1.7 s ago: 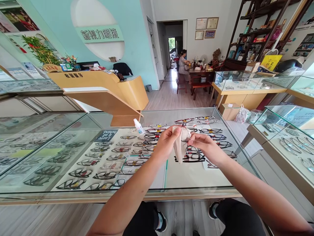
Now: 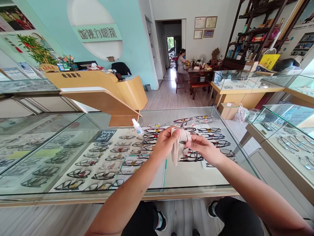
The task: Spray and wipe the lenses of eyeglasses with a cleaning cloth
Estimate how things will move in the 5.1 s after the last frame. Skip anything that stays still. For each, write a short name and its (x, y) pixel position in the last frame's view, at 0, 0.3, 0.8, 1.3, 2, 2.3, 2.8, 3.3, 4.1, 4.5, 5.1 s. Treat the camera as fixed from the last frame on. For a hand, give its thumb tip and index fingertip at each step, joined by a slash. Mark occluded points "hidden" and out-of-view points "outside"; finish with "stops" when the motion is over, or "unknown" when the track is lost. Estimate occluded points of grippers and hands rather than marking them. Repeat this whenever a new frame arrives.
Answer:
dark gray rectangular eyeglasses: (187, 142) (187, 142) (188, 137) (187, 138) (183, 143) (186, 141) (187, 139) (185, 146) (187, 142) (185, 147) (189, 134)
left hand: (181, 129)/(181, 136) (182, 130)/(181, 136) (188, 138)/(188, 132) (188, 137)/(186, 135) (179, 129)/(181, 140) (177, 128)/(180, 138) (189, 141)/(185, 135) (180, 129)/(177, 141) (191, 142)/(185, 138) (186, 135)/(181, 141) (168, 120)/(172, 128)
right hand: (186, 144)/(187, 147) (186, 144)/(187, 148) (191, 138)/(190, 142) (188, 140)/(183, 142) (184, 146)/(186, 150) (188, 142)/(186, 147) (189, 142)/(186, 145) (184, 147)/(181, 152) (188, 144)/(185, 147) (185, 149)/(183, 152) (193, 139)/(192, 144)

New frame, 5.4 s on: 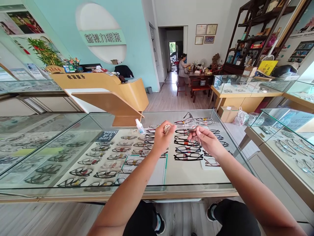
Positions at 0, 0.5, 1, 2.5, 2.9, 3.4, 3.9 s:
dark gray rectangular eyeglasses: (192, 129) (201, 107) (196, 88) (188, 80) stops
beige cleaning cloth: (167, 129) (176, 109) (156, 98) (155, 98) (154, 97) (158, 96) (158, 98)
left hand: (178, 126)/(173, 130) (198, 119)/(189, 91) (189, 99)/(162, 73) (180, 90)/(159, 74) (179, 89)/(154, 63) (178, 89)/(157, 67) (181, 90)/(154, 64)
right hand: (196, 131)/(196, 137) (208, 105)/(209, 117) (210, 106)/(221, 73) (210, 93)/(216, 73) (208, 94)/(217, 69) (208, 94)/(220, 68) (213, 91)/(223, 67)

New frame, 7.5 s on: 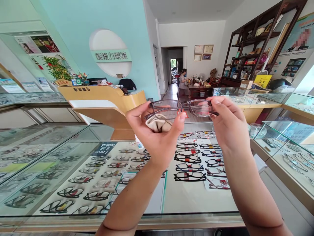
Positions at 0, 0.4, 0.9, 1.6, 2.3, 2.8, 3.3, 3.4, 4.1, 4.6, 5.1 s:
dark gray rectangular eyeglasses: (186, 108) (187, 109) (191, 106) (211, 94) (208, 134) (207, 136) hidden hidden hidden hidden hidden
thin round-rimmed eyeglasses: hidden hidden hidden hidden hidden hidden (210, 132) (209, 131) (204, 132) (190, 141) (188, 144)
beige cleaning cloth: (158, 123) (162, 127) (178, 140) (179, 121) (171, 133) (171, 133) (170, 131) (170, 130) (167, 137) (174, 149) (174, 149)
left hand: (189, 116)/(153, 103) (192, 118)/(148, 100) (176, 99)/(178, 110) (193, 115)/(186, 115) (183, 137)/(172, 134) (183, 136)/(172, 133) (175, 133)/(173, 135) (174, 132)/(173, 134) (180, 127)/(176, 131) (185, 139)/(185, 142) (186, 145)/(186, 141)
right hand: (213, 100)/(207, 103) (207, 102)/(203, 103) (191, 120)/(188, 105) (204, 112)/(208, 106) (211, 138)/(210, 138) (211, 140)/(209, 139) (208, 135)/(208, 135) (208, 135)/(208, 136) (207, 134)/(204, 131) (199, 148)/(188, 144) (196, 149)/(185, 147)

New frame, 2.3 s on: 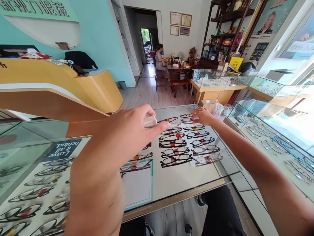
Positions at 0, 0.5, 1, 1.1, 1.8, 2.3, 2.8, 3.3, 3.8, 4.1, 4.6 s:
thin round-rimmed eyeglasses: hidden hidden (192, 115) (192, 115) (189, 116) (174, 127) (172, 130) (173, 131) (177, 132) (177, 133) (187, 122)
beige cleaning cloth: hidden hidden (144, 119) hidden hidden (167, 164) (160, 153) (156, 157) (153, 147) (147, 148) (150, 156)
left hand: (166, 123)/(152, 121) (166, 123)/(151, 121) (156, 120)/(153, 123) (154, 119)/(152, 122) (162, 111)/(157, 118) (169, 126)/(169, 129) (170, 132)/(169, 127) (171, 132)/(169, 130) (156, 125)/(160, 123) (153, 123)/(153, 118) (175, 137)/(178, 130)
right hand: (194, 121)/(192, 121) (194, 123)/(192, 122) (191, 118)/(190, 119) (191, 119)/(190, 119) (192, 117)/(189, 115) (184, 133)/(172, 131) (181, 135)/(169, 135) (176, 134)/(176, 133) (178, 134)/(179, 135) (180, 133)/(181, 135) (188, 123)/(189, 126)

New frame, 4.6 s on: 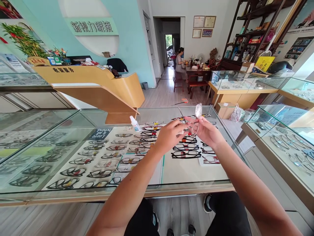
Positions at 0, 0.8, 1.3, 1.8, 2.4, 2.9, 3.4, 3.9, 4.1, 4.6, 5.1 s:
thin round-rimmed eyeglasses: (197, 119) (207, 113) (205, 115) (206, 114) (217, 111) (201, 117) (186, 128) (194, 124) (195, 124) (198, 120) (197, 120)
beige cleaning cloth: (164, 131) (164, 141) (167, 143) stops
small white spray bottle: (135, 125) (135, 125) (135, 125) (137, 119) (139, 112) (163, 124) (171, 126) (173, 127) (177, 130) (141, 111) (128, 119)
left hand: (186, 131)/(189, 126) (172, 125)/(172, 122) (159, 119)/(154, 112) unknown
right hand: (198, 119)/(199, 123) (209, 115)/(207, 115) (207, 117)/(207, 117) (208, 117)/(208, 118) (219, 111)/(217, 113) (205, 119)/(205, 119) (188, 132)/(190, 133) (196, 125)/(197, 127) (197, 124)/(198, 126) (199, 121)/(201, 124) (199, 121)/(201, 124)

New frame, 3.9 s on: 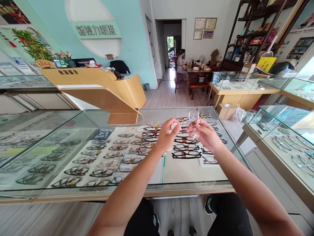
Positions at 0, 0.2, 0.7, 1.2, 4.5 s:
thin round-rimmed eyeglasses: (194, 125) (195, 124) (198, 120) (197, 121) (200, 120)
small white spray bottle: (174, 127) (177, 130) (143, 111) (130, 119) (134, 126)
left hand: (180, 123)/(179, 129) (187, 130)/(182, 132) (146, 111)/(147, 113) (135, 115)/(133, 117) unknown
right hand: (196, 125)/(197, 127) (197, 124)/(198, 126) (199, 122)/(201, 124) (200, 121)/(201, 124) (202, 121)/(204, 123)

